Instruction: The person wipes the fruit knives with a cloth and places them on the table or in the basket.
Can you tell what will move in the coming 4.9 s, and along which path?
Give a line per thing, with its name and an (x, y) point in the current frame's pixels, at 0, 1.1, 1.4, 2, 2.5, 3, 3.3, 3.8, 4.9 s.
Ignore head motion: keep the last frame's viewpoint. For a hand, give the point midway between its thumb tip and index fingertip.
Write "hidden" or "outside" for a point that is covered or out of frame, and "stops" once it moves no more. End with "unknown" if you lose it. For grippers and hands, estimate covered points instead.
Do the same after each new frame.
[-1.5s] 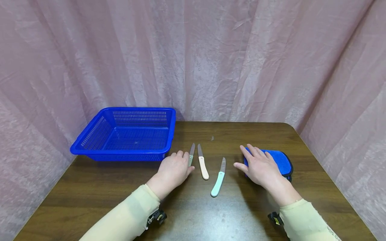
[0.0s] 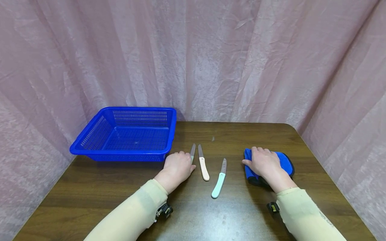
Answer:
pale green-handled fruit knife: (192, 157) (192, 156) (191, 158) (189, 156) (189, 152) (187, 147) (186, 147) (186, 147) (188, 149)
blue cloth with black trim: (270, 166) (270, 167) (270, 167) (265, 168) (251, 165) (241, 163) (234, 162) (225, 162) (217, 162)
left hand: (188, 164) (184, 164) (183, 162) (179, 159) (180, 155) stops
right hand: (246, 155) (249, 157) (248, 157) (247, 155) (239, 147) (229, 144) (222, 144) (212, 145) (200, 149)

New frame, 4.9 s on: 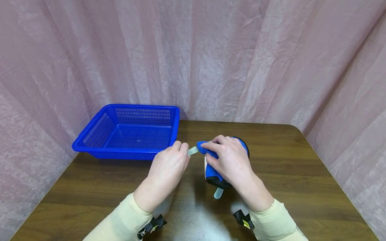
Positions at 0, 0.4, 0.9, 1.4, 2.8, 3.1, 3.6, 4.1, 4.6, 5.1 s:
blue cloth with black trim: (221, 163) (222, 163) (226, 163) (230, 162) (221, 164) (219, 166) (222, 164) (228, 163) (233, 161) (238, 159)
right hand: (203, 149) (204, 149) (208, 147) (214, 144) (204, 149) (201, 151) (205, 149) (212, 145) (218, 143) (224, 140)

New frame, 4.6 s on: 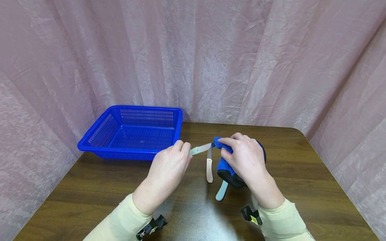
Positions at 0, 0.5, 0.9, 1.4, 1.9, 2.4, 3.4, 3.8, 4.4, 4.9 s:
blue cloth with black trim: (235, 163) (240, 161) (228, 166) (226, 167) (232, 165) (235, 164) (243, 161) (242, 159) stops
right hand: (220, 144) (226, 141) (212, 148) (209, 151) (216, 147) (220, 145) (230, 140) stops

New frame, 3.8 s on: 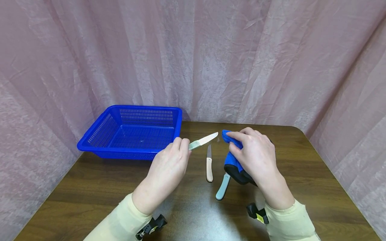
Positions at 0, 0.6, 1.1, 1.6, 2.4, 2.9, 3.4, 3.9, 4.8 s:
blue cloth with black trim: (241, 159) (240, 159) (239, 159) (237, 160) (231, 163) (224, 167) (226, 167) (228, 165) (232, 164)
right hand: (229, 138) (228, 138) (226, 139) (224, 140) (216, 143) (207, 150) (208, 149) (211, 147) (217, 145)

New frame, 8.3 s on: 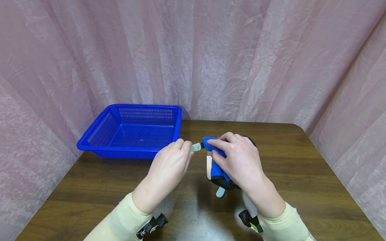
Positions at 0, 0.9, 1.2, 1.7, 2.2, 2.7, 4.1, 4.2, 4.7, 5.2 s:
pale green-handled fruit knife: (197, 147) (199, 148) (199, 147) (198, 147) (199, 146) (199, 146) (198, 145) (198, 144) (193, 141) (184, 140)
blue cloth with black trim: (227, 163) (228, 163) (230, 162) (234, 160) (235, 159) (236, 159) (242, 157) (242, 157) (241, 158) (234, 162)
left hand: (188, 150) (189, 152) (189, 151) (189, 151) (189, 151) (189, 151) (188, 149) (188, 148) (183, 144) (175, 143)
right hand: (210, 145) (210, 145) (213, 143) (218, 141) (221, 140) (222, 139) (229, 136) (230, 136) (228, 137) (219, 142)

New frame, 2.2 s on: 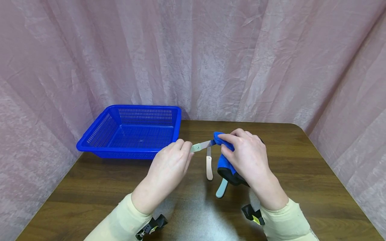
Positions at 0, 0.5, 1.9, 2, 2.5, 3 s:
pale green-handled fruit knife: (198, 147) (198, 147) (198, 145) (198, 144) (192, 141) (183, 140)
left hand: (188, 151) (188, 151) (187, 150) (187, 149) (182, 144) (174, 144)
right hand: (220, 140) (222, 139) (229, 136) (229, 136) (227, 137) (218, 142)

